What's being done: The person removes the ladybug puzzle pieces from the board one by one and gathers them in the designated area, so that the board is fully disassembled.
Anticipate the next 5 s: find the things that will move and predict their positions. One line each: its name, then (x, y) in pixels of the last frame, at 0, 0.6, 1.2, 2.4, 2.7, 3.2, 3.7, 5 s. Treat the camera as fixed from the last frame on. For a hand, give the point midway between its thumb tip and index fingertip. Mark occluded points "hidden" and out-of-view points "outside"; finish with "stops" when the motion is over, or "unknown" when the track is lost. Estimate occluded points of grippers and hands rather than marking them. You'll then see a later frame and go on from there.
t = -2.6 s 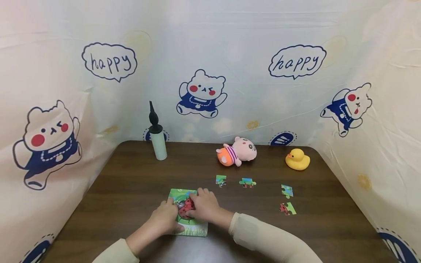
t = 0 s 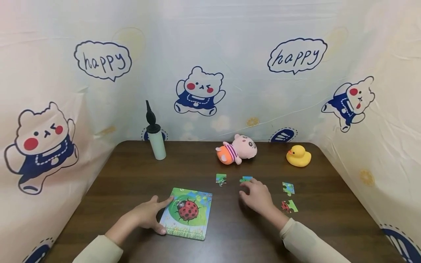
ladybug head puzzle piece: (176, 207) (176, 207) (176, 207) (169, 206) (169, 206) (169, 205) (182, 192) (218, 197)
right hand: (233, 190) (173, 203) (168, 210) (165, 208) (163, 209) (162, 210) (180, 191) (214, 195)

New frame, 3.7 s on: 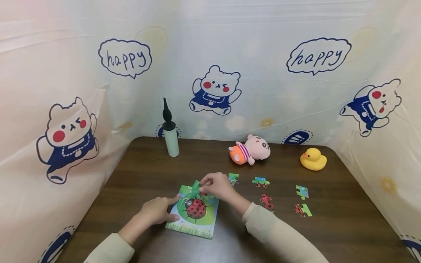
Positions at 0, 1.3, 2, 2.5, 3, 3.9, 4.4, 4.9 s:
ladybug head puzzle piece: (196, 190) (231, 196) stops
right hand: (194, 188) (226, 194) (199, 209) (197, 224) (204, 230) (202, 230) (202, 227) (204, 217)

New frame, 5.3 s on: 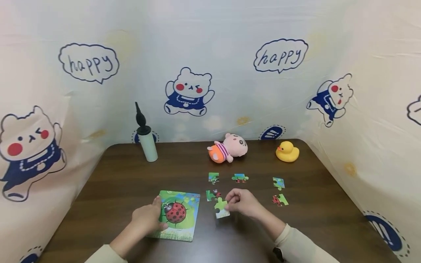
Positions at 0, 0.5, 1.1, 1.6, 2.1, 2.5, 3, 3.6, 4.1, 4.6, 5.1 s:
lime and white corner puzzle piece: (222, 208) (265, 211) (285, 222) stops
right hand: (219, 206) (261, 207) (283, 219) (284, 217) (262, 213) (225, 208) (193, 216) (169, 229) (162, 234) (171, 230) (168, 222)

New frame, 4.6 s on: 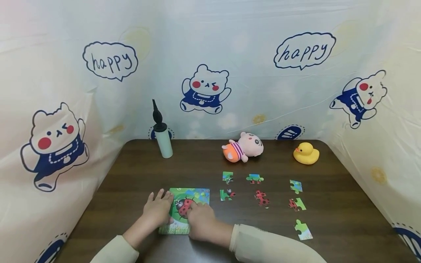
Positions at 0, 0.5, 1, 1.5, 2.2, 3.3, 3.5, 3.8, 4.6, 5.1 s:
grassy edge puzzle piece: (182, 227) (181, 227) (190, 214) (239, 213) (258, 222) (255, 227) stops
right hand: (184, 226) (182, 218) (192, 210) (238, 207) (256, 218) (233, 206) (226, 203) (214, 201) (176, 214) (170, 222)

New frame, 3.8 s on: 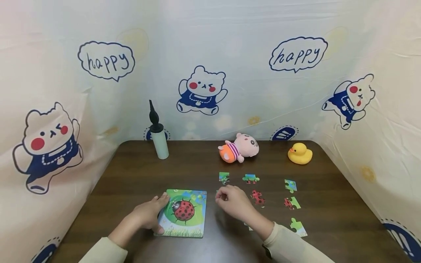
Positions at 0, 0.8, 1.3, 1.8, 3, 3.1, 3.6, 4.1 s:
pale blue corner puzzle piece: (165, 227) (165, 227) (165, 227) (165, 226) (218, 212) (222, 216) (225, 219) (225, 222)
right hand: (211, 201) (173, 215) (167, 223) (161, 220) (208, 205) (212, 208) (218, 212) (216, 202)

